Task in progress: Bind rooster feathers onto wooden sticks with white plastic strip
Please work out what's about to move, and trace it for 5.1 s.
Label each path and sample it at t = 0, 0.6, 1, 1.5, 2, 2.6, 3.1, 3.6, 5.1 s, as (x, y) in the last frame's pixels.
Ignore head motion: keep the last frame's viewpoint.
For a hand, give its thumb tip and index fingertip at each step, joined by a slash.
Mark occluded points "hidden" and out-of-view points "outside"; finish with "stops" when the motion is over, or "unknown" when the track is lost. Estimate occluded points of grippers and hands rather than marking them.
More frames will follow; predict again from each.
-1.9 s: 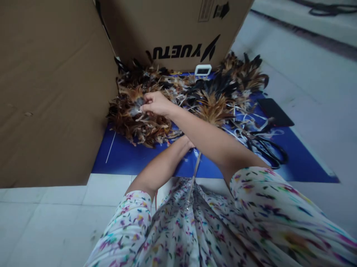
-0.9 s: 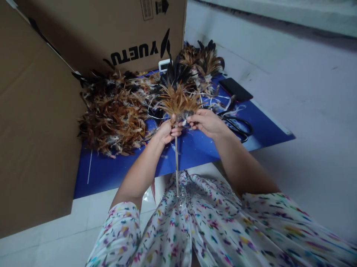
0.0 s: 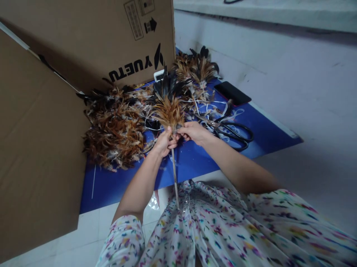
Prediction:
feather duster on wooden stick: (170, 114) (167, 114) (169, 115) (170, 109) (185, 107) (186, 109) (189, 106) (192, 102) (187, 105)
left hand: (171, 125)/(177, 133) (171, 123)/(176, 133) (174, 125)/(175, 135) (178, 122)/(176, 131) (190, 125)/(187, 135) (190, 130)/(196, 139) (184, 128)/(195, 140) (179, 124)/(197, 131) (186, 127)/(185, 136)
right hand: (177, 132)/(181, 133) (174, 132)/(178, 130) (175, 133)/(179, 130) (176, 125)/(177, 129) (177, 125)/(178, 128) (182, 127)/(174, 136) (184, 124)/(178, 130) (184, 120)/(176, 129) (181, 117)/(176, 127)

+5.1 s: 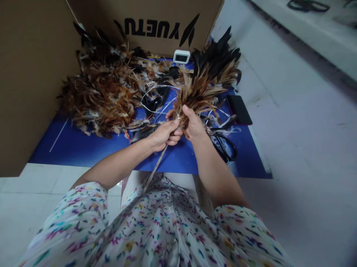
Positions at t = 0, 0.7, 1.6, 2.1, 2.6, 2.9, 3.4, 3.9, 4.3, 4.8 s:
feather duster on wooden stick: (194, 95) (196, 96) (193, 96) (189, 97) (181, 101) (179, 102) (179, 102) (180, 102) (181, 102) (184, 100)
small brown feather tuft: hidden hidden hidden hidden hidden (86, 118) (69, 122) (146, 99) (192, 114) (184, 113)
left hand: (182, 119)/(177, 127) (175, 120)/(187, 125) (181, 122)/(186, 127) (181, 121)/(175, 125) (177, 116)/(172, 120) (178, 116)/(171, 123) (179, 116)/(172, 123) unknown
right hand: (183, 104)/(172, 114) (182, 106)/(173, 115) (181, 109)/(171, 118) (187, 104)/(183, 105) (104, 131)/(101, 132) (83, 136)/(91, 131) (82, 131)/(88, 132) (146, 113)/(152, 116) (184, 122)/(189, 121) (176, 119)/(176, 120)

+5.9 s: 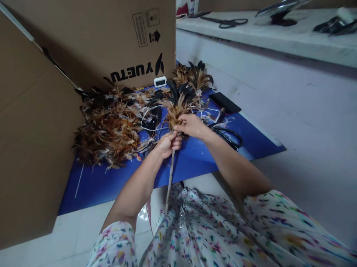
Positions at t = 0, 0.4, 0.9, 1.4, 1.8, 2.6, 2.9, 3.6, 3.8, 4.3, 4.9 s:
feather duster on wooden stick: (177, 111) (174, 111) (154, 101) (130, 101) (129, 103) (132, 103) (131, 103) (131, 103) (130, 100) (125, 85) (138, 88)
white plastic strip: hidden (191, 129) (190, 130) (164, 127) (172, 115) (161, 125) (162, 122) (174, 87) (175, 100) (173, 109) (178, 104)
left hand: (179, 131)/(175, 134) (175, 128)/(172, 131) (155, 120)/(159, 121) (134, 119)/(139, 118) (135, 119)/(138, 119) (137, 119)/(140, 120) (136, 120)/(139, 121) (138, 119)/(138, 123) (138, 114)/(137, 122) (137, 101)/(136, 107) (145, 102)/(146, 106)
right hand: (174, 128)/(177, 127) (193, 127)/(194, 126) (201, 134)/(198, 134) (167, 127)/(165, 129) (181, 115)/(179, 117) (166, 123)/(161, 125) (163, 118)/(164, 120) (187, 93)/(184, 93) (186, 103)/(186, 105) (186, 112)/(184, 113) (190, 105)/(189, 108)

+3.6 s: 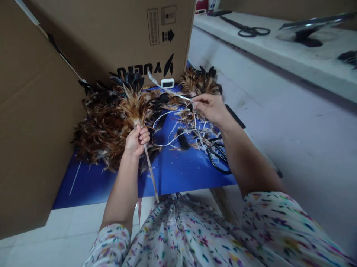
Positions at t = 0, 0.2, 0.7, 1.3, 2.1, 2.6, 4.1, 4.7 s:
feather duster on wooden stick: (135, 108) (134, 105) (131, 90) (143, 93) (149, 96) (153, 96) (167, 95) (165, 91)
white plastic strip: (181, 97) (180, 110) (176, 120) (182, 115) (178, 114) (175, 124) (185, 117) (197, 110)
left hand: (140, 124)/(140, 129) (140, 121)/(138, 129) (141, 108)/(139, 114) (149, 108)/(149, 112) (156, 109)/(153, 116) (159, 111)/(156, 118) (172, 113)/(168, 119) (171, 104)/(168, 109)
right hand: (193, 105)/(190, 104) (190, 115)/(190, 117) (189, 124)/(187, 124) (195, 118)/(193, 120) (185, 127)/(184, 119) (179, 129)/(178, 119) (187, 131)/(185, 126) (195, 111)/(183, 127)

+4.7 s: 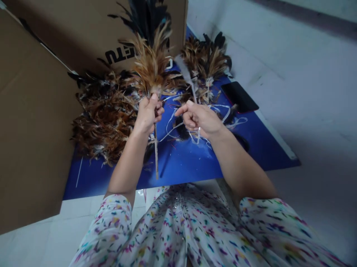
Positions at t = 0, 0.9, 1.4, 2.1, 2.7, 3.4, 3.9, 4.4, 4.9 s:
feather duster on wooden stick: (152, 73) (126, 60) (86, 62) (78, 63) (72, 69) (72, 53) (153, 79) (156, 81) (172, 85)
white plastic strip: (192, 93) (171, 117) (166, 111) (183, 105) (201, 101) (237, 108) (218, 118) (212, 116) (210, 114)
left hand: (161, 89)/(160, 95) (133, 80)/(137, 87) (101, 78)/(107, 85) (96, 84)/(99, 89) (86, 87)/(91, 92) (90, 79)/(93, 84) (165, 98)/(158, 108) (165, 100)/(158, 109) (176, 105)/(167, 114)
right hand: (189, 94)/(178, 115) (186, 122)/(186, 124) (198, 118)/(197, 119) (286, 83)/(266, 90) outside (331, 74)/(303, 76) (184, 115)/(182, 116) (174, 120)/(173, 124) (179, 119)/(177, 122)

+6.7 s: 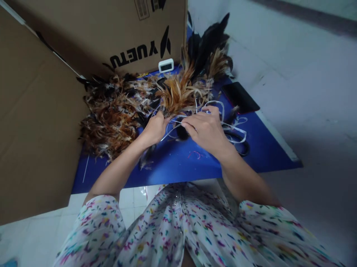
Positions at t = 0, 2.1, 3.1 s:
feather duster on wooden stick: (176, 93) (187, 97) (160, 90)
white plastic strip: (201, 111) (179, 144) (169, 144)
left hand: (169, 118)/(166, 121) (148, 109)/(149, 108) (149, 114)/(148, 114)
right hand: (184, 122)/(183, 126) (162, 115)/(160, 104) (160, 119)/(157, 123)

